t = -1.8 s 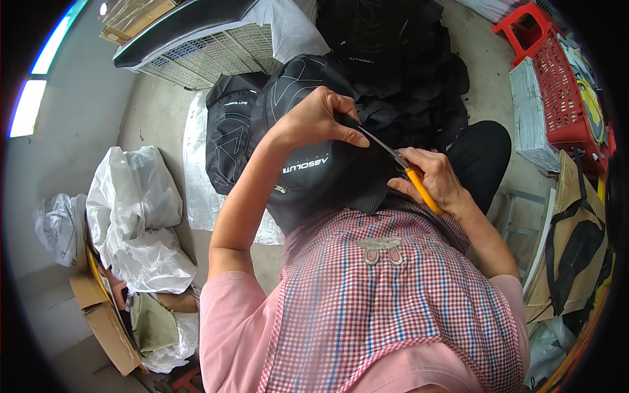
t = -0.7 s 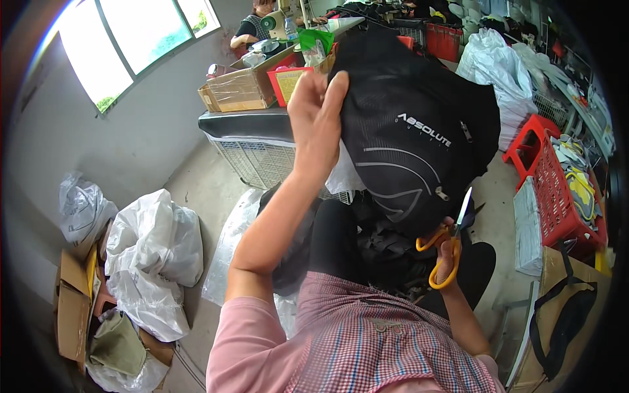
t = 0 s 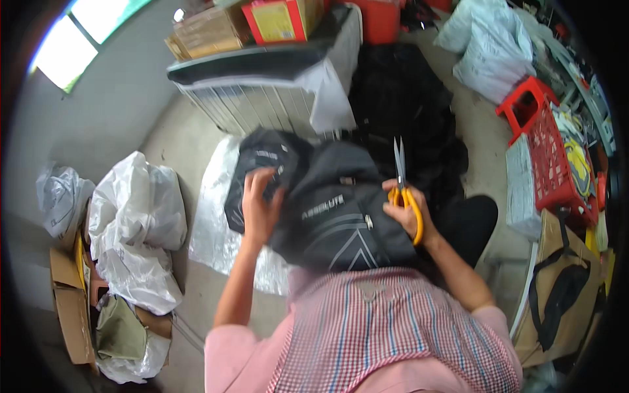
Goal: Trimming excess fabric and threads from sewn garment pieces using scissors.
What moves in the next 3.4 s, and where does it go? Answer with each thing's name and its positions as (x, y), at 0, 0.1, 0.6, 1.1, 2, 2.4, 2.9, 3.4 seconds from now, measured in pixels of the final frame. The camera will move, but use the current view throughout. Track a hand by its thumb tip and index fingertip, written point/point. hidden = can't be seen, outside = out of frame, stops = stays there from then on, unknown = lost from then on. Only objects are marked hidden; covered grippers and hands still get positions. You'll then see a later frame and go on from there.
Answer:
yellow-handled scissors: (403, 192) (400, 193) (417, 201) (410, 209) (404, 212) (412, 201) (369, 92) (272, 88)
black printed backpack panel: (339, 211) (333, 218) (345, 203) (345, 202) (338, 205) (315, 213) (279, 181) (224, 156)
left hand: (281, 193)/(276, 173) (316, 178)/(318, 153) (372, 186)/(370, 180) (369, 179)/(355, 178) (370, 185)/(360, 188) (376, 183)/(373, 180) (261, 206)/(268, 189) (203, 196)/(204, 191)
right hand: (387, 208)/(385, 189) (385, 210)/(380, 191) (400, 216)/(397, 195) (392, 232)/(400, 192) (381, 224)/(397, 213) (389, 217)/(400, 207) (348, 111)/(339, 108) (247, 78)/(246, 75)

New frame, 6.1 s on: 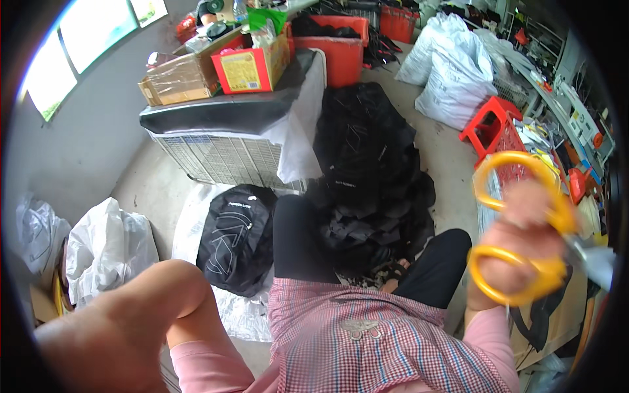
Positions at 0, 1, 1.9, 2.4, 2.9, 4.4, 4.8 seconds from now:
yellow-handled scissors: (555, 236) (566, 227) (426, 206) (422, 206) (421, 202) (367, 231) (379, 223)
black printed backpack panel: (356, 147) (356, 147) (356, 147) (356, 147) (359, 155) (301, 252) (309, 251)
right hand: (487, 223)/(517, 180) (587, 216)/(585, 214) (423, 202)/(412, 204) (417, 200)/(409, 202) (413, 199)/(407, 200) (358, 243)/(357, 232) (371, 239)/(367, 224)

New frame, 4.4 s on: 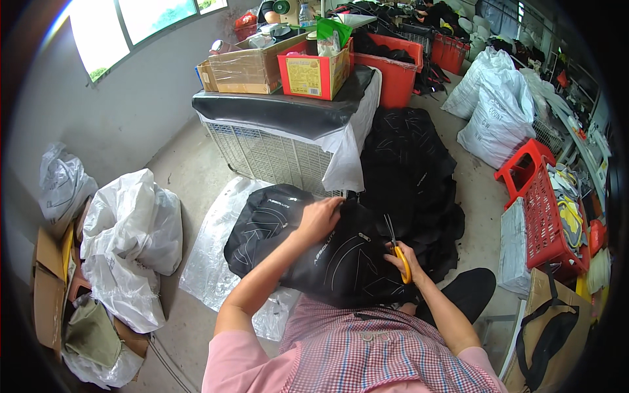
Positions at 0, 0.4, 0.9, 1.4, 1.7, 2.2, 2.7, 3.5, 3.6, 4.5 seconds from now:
yellow-handled scissors: (397, 249) (412, 241) (412, 240) (397, 229) (402, 234) (409, 232) (413, 225) (409, 240) (408, 238) (401, 248)
black printed backpack panel: (339, 253) (348, 253) (350, 250) (345, 249) (346, 252) (347, 252) (353, 251) (361, 232) (365, 226) (361, 243)
left hand: (335, 214)/(341, 199) (347, 199)/(350, 192) (354, 205)/(352, 206) (372, 207)/(368, 211) (372, 211)/(356, 217) (372, 210)/(347, 214) (376, 201)/(359, 208) (275, 228)/(288, 224) (277, 234)/(288, 228) (287, 271)/(292, 256)
right hand: (386, 258)/(387, 248) (401, 255)/(400, 241) (394, 252)/(402, 228) (378, 248)/(388, 214) (383, 248)/(393, 226) (388, 241)/(399, 224) (396, 236)/(404, 218) (393, 250)/(395, 239) (392, 250)/(395, 238) (392, 262)/(392, 245)

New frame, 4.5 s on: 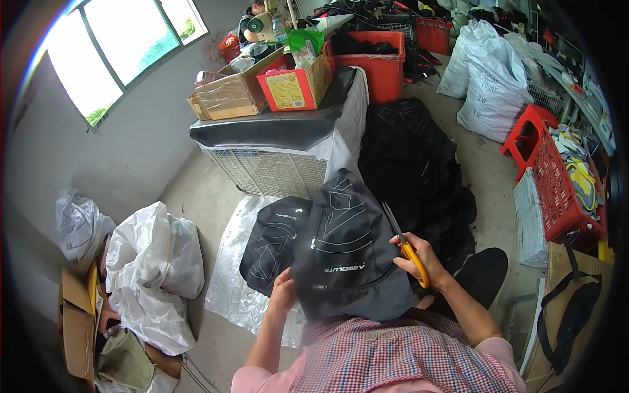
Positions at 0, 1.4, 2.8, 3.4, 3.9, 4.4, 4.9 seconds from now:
yellow-handled scissors: (405, 246) (426, 275) (429, 277) (472, 227) (431, 246) (432, 255) (421, 259)
black printed backpack panel: (346, 251) (349, 272) (351, 258) (377, 246) (214, 204) (244, 165) (285, 242)
left hand: (300, 282)/(303, 267) (391, 261)/(386, 257) (407, 259)/(400, 245) (310, 193)/(308, 197) (166, 177)/(164, 156) (185, 156)/(198, 155) (232, 231)/(235, 217)
right hand: (397, 261)/(395, 244) (417, 288)/(419, 262) (413, 295)/(417, 277) (459, 232)/(458, 220) (422, 248)/(417, 245) (423, 258)/(419, 257) (412, 261)/(410, 262)

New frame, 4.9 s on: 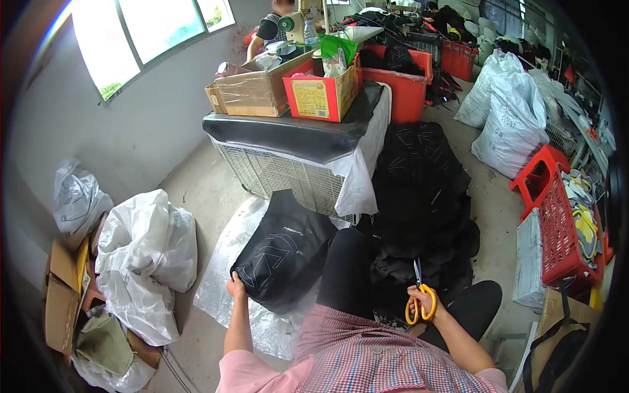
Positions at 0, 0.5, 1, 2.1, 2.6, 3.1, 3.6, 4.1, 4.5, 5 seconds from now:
yellow-handled scissors: (421, 289) (420, 292) (416, 293) (462, 258) (485, 260) (476, 255) (493, 246) (418, 290) (405, 298) (402, 304)
black printed backpack panel: (411, 192) (411, 192) (411, 192) (411, 192) (411, 192) (415, 192) (412, 188) (334, 269) (339, 275) (339, 268)
left hand: (237, 241)/(242, 226) (243, 260)/(234, 250) (232, 275)/(221, 272) (387, 245)/(385, 245) (405, 269)/(407, 265) (405, 230)/(406, 229) (400, 132)/(408, 120) (292, 146)/(299, 141) (314, 176)/(319, 177) (307, 162)/(312, 161)
right hand: (412, 290)/(409, 290) (410, 294)/(408, 294) (408, 295)/(404, 293) (450, 264)/(450, 254) (480, 260)/(473, 255) (469, 257)/(464, 251) (471, 248)/(484, 233) (399, 306)/(402, 285) (386, 315)/(393, 293) (384, 320)/(391, 300)

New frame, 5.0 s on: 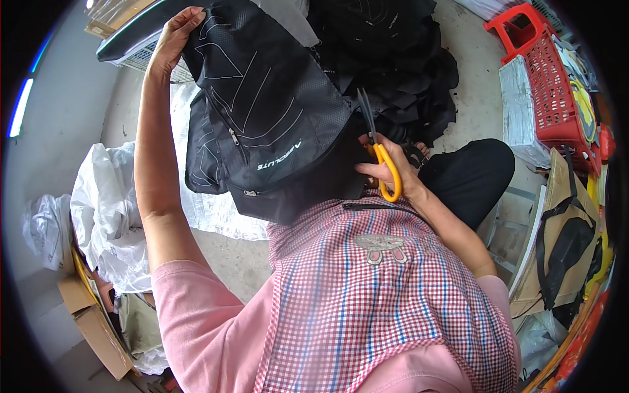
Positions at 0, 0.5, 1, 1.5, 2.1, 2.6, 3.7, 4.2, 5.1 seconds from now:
yellow-handled scissors: (377, 146) (423, 172) (428, 168) (415, 162) (415, 167) (453, 143) (394, 148) (424, 149) (404, 145)
black printed backpack panel: (270, 118) (317, 147) (320, 151) (313, 148) (307, 146) (342, 149) (307, 163) (312, 161) (302, 179)
left hand: (200, 16)/(207, 13) (351, 78)/(367, 48) (367, 137)/(360, 124) (368, 133)/(358, 122) (375, 134)/(363, 124) (383, 78)/(374, 63) (336, 95)/(350, 59) (361, 108)/(355, 111) (360, 112)/(335, 125)
right hand: (360, 171)/(362, 142) (400, 195)/(404, 166) (402, 185)/(411, 148) (397, 177)/(405, 146) (399, 170)/(405, 159) (435, 152)/(430, 137) (370, 171)/(372, 138) (393, 171)/(404, 125) (375, 167)/(394, 139)

